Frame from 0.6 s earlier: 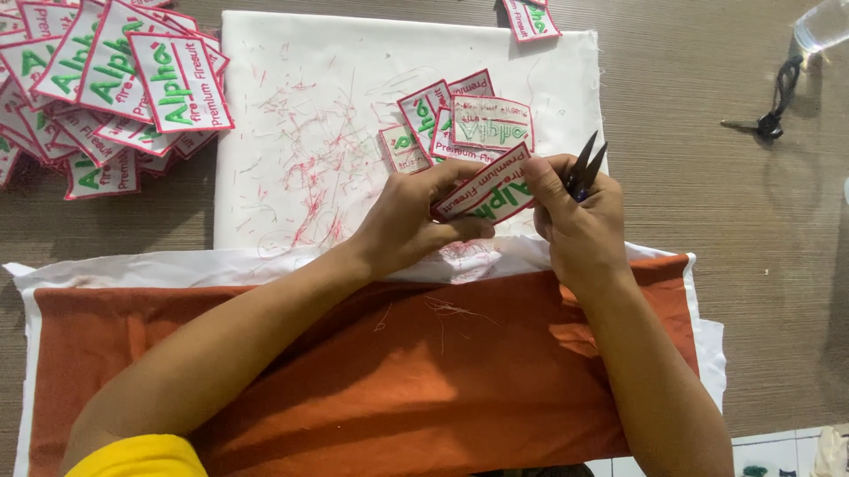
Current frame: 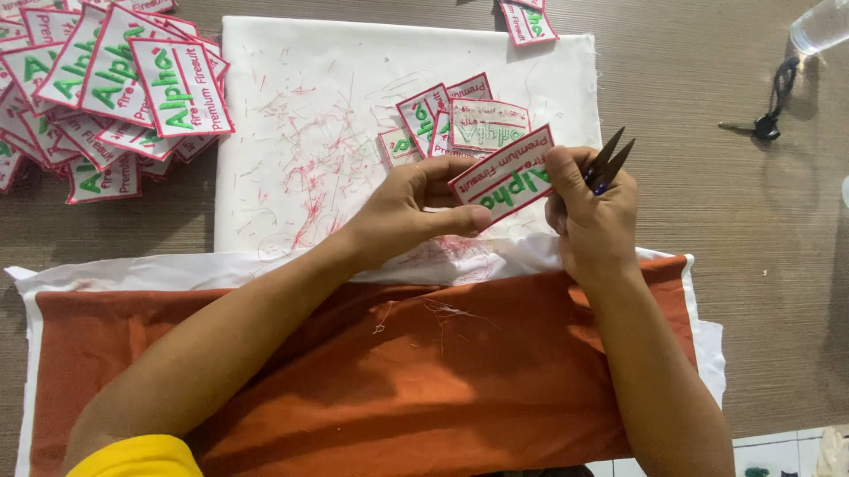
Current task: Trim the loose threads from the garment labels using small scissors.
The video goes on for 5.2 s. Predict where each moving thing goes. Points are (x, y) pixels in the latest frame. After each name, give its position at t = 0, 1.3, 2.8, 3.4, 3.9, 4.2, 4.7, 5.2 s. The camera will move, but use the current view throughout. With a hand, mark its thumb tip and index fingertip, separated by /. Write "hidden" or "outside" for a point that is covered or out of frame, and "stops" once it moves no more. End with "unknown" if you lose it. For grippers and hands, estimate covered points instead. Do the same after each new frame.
red-bordered Alpha label: (508, 178) (467, 139) (477, 171) (502, 221) (486, 205) (470, 212) stops
small black thread snips: (604, 167) (522, 196) (575, 173) (531, 214) (549, 193) (534, 189) (539, 191) (532, 200)
left hand: (489, 221)/(494, 171) (475, 197)/(473, 158) (461, 162)/(456, 147) (477, 206)/(492, 191) (465, 175)/(479, 165) (465, 173)/(479, 165) (467, 172)/(471, 142) (470, 179)/(458, 139)
right hand: (561, 148)/(547, 161) (484, 192)/(518, 179) (557, 171)/(557, 165) (505, 180)/(501, 179) (528, 184)/(542, 180) (505, 188)/(542, 178) (507, 187)/(543, 183) (501, 202)/(541, 192)

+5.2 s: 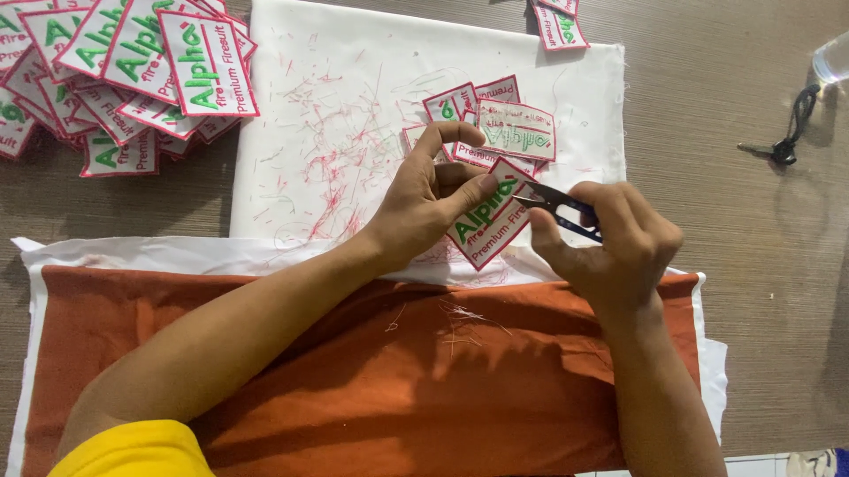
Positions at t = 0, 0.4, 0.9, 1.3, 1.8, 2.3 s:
small black thread snips: (560, 208) (560, 204) (554, 207) (586, 212) (565, 218) (545, 214)
left hand: (500, 181)/(489, 140) (496, 183)/(484, 141) (503, 189)/(491, 139) (504, 196)/(497, 144) (487, 173)/(502, 150) (495, 187)/(504, 159)
right hand: (528, 207)/(569, 200) (528, 200)/(569, 194) (521, 204)/(558, 200) (507, 219)/(558, 181) (533, 215)/(560, 205) (516, 207)/(542, 200)

